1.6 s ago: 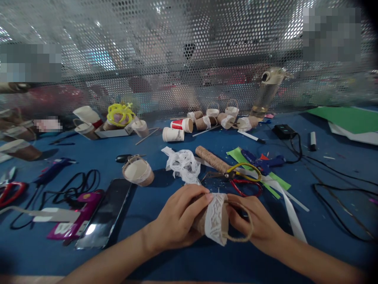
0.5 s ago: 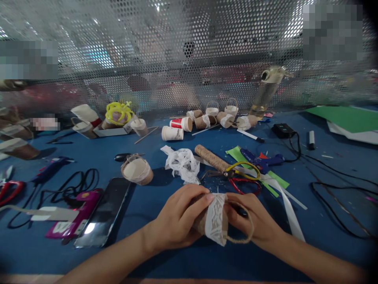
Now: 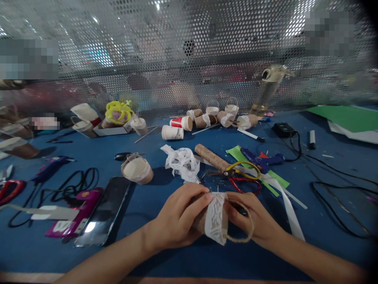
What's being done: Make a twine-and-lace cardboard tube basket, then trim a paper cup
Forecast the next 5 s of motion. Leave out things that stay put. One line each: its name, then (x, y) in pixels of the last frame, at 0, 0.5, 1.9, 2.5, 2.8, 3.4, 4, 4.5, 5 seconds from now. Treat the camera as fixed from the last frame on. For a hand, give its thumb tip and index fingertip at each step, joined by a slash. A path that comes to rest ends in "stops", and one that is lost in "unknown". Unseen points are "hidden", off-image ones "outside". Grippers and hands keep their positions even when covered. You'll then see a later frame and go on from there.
twine-wrapped cup basket with lace trim and handle: (213, 218) (212, 217) (216, 221) (215, 221) (217, 223) (219, 224) (218, 225) (213, 216) (219, 226)
left hand: (205, 220)/(212, 197) (205, 220)/(211, 197) (205, 219)/(213, 201) (205, 219)/(212, 201) (207, 222)/(214, 202) (206, 221)/(217, 205) (207, 221)/(216, 204) (208, 219)/(211, 195) (206, 218)/(217, 207)
right hand: (219, 207)/(231, 221) (217, 210)/(230, 222) (223, 207)/(227, 220) (222, 207)/(228, 222) (222, 210)/(230, 222) (223, 213)/(233, 222) (223, 214)/(233, 223) (224, 208)/(227, 218) (224, 214)/(236, 223)

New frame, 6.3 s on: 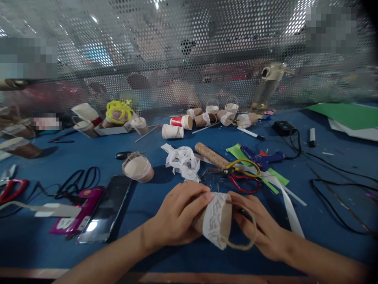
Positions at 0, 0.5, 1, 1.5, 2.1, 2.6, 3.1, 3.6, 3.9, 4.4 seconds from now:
twine-wrapped cup basket with lace trim and handle: (214, 219) (216, 220) (217, 221) (214, 217) (215, 214) (208, 201) (215, 204) (220, 197) (220, 198) (220, 201)
left hand: (208, 220)/(211, 197) (203, 214)/(213, 201) (203, 214)/(214, 204) (206, 216)/(211, 196) (212, 222)/(213, 192) (211, 224)/(203, 181) (209, 233)/(209, 177) (207, 212)/(211, 208) (213, 216)/(218, 214) (214, 218)/(217, 212)
right hand: (232, 214)/(236, 227) (235, 206)/(221, 207) (238, 210)/(226, 219) (233, 209)/(226, 223) (221, 203)/(222, 215) (225, 219)/(221, 215) (220, 221)/(215, 185) (223, 204)/(226, 178) (227, 200)/(225, 180) (231, 199)/(223, 186)

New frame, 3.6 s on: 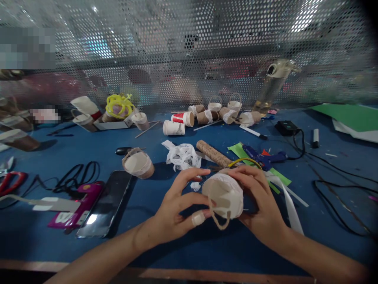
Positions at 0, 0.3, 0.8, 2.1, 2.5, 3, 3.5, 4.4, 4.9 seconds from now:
twine-wrapped cup basket with lace trim and handle: (223, 196) (222, 197) (222, 199) (221, 199) (221, 201) (221, 201) (220, 202) (221, 198) (234, 184)
left hand: (209, 211)/(213, 206) (214, 215)/(220, 213) (216, 217)/(218, 211) (218, 222)/(218, 213) (219, 229)/(218, 215) (218, 225)/(218, 217) (216, 224)/(220, 211) (213, 216)/(215, 213) (214, 216)/(213, 214)
right hand: (226, 203)/(230, 176) (230, 198)/(229, 179) (234, 198)/(226, 184) (233, 200)/(228, 183) (234, 202)/(227, 186) (234, 202)/(226, 188) (233, 201)/(225, 188) (233, 197)/(230, 182) (238, 190)/(243, 172)

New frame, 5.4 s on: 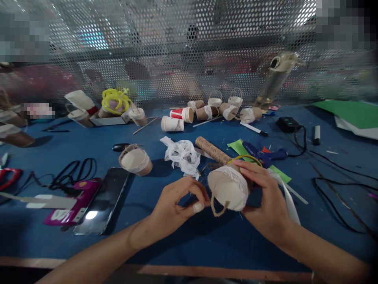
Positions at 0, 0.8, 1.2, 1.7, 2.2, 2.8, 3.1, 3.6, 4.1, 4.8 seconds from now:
twine-wrapped cup basket with lace trim and handle: (229, 187) (224, 194) (223, 194) (225, 189) (226, 189) (226, 186) (226, 186) (228, 187) (226, 189) (222, 204)
left hand: (207, 203)/(205, 205) (217, 215)/(217, 214) (217, 216)/(217, 217) (213, 218)/(211, 219) (206, 211)/(210, 212) (199, 190)/(206, 193) (197, 184)/(204, 189) (195, 178)/(201, 187) (196, 182)/(206, 166) (195, 177)/(205, 179)
right hand: (234, 190)/(240, 173) (231, 196)/(231, 180) (231, 197)/(231, 179) (227, 197)/(232, 172) (226, 200)/(232, 172) (223, 201)/(230, 171) (223, 202)/(229, 172) (225, 209)/(226, 176) (226, 211)/(223, 178) (234, 225)/(215, 186)

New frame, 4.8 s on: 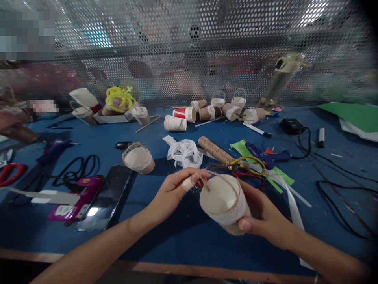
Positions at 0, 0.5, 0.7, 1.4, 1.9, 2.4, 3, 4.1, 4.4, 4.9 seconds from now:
twine-wrapped cup basket with lace trim and handle: (226, 204) (228, 223) (232, 220) (242, 234) (240, 237) (240, 233) (232, 219) stops
left hand: (199, 177)/(209, 178) (207, 199)/(209, 195) (204, 197)/(205, 194) (208, 247)/(225, 247) (209, 251)/(213, 257) (211, 247)/(211, 249) (213, 242)/(212, 239) (212, 243)/(210, 240) (210, 245)/(211, 241) (212, 240)/(213, 242)
right hand: (238, 226)/(218, 186) (251, 239)/(216, 204) (255, 224)/(224, 198) (265, 220)/(230, 202) (259, 218)/(221, 207) (256, 214)/(221, 206) (247, 198)/(222, 197) (248, 201)/(221, 200) (251, 202)/(221, 200) (256, 228)/(221, 191)

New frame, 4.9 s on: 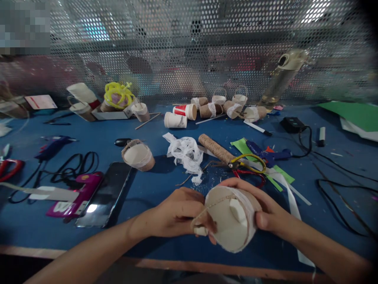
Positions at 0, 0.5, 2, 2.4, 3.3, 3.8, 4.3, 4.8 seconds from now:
twine-wrapped cup basket with lace trim and handle: (232, 218) (231, 215) (235, 206) (221, 205) (203, 176) (199, 165) (202, 167) (215, 196)
left hand: (213, 238)/(214, 239) (213, 240)/(209, 236) (216, 236)/(219, 182) (214, 232)/(212, 181) (186, 166)/(209, 167) (188, 164)/(197, 155) (208, 186)/(197, 158) (218, 218)/(215, 178)
right hand: (258, 226)/(222, 189) (255, 209)/(224, 190) (241, 236)/(226, 177) (227, 231)/(223, 173) (220, 205)/(213, 188) (225, 257)/(224, 255) (238, 203)/(235, 220) (230, 191)/(243, 205)

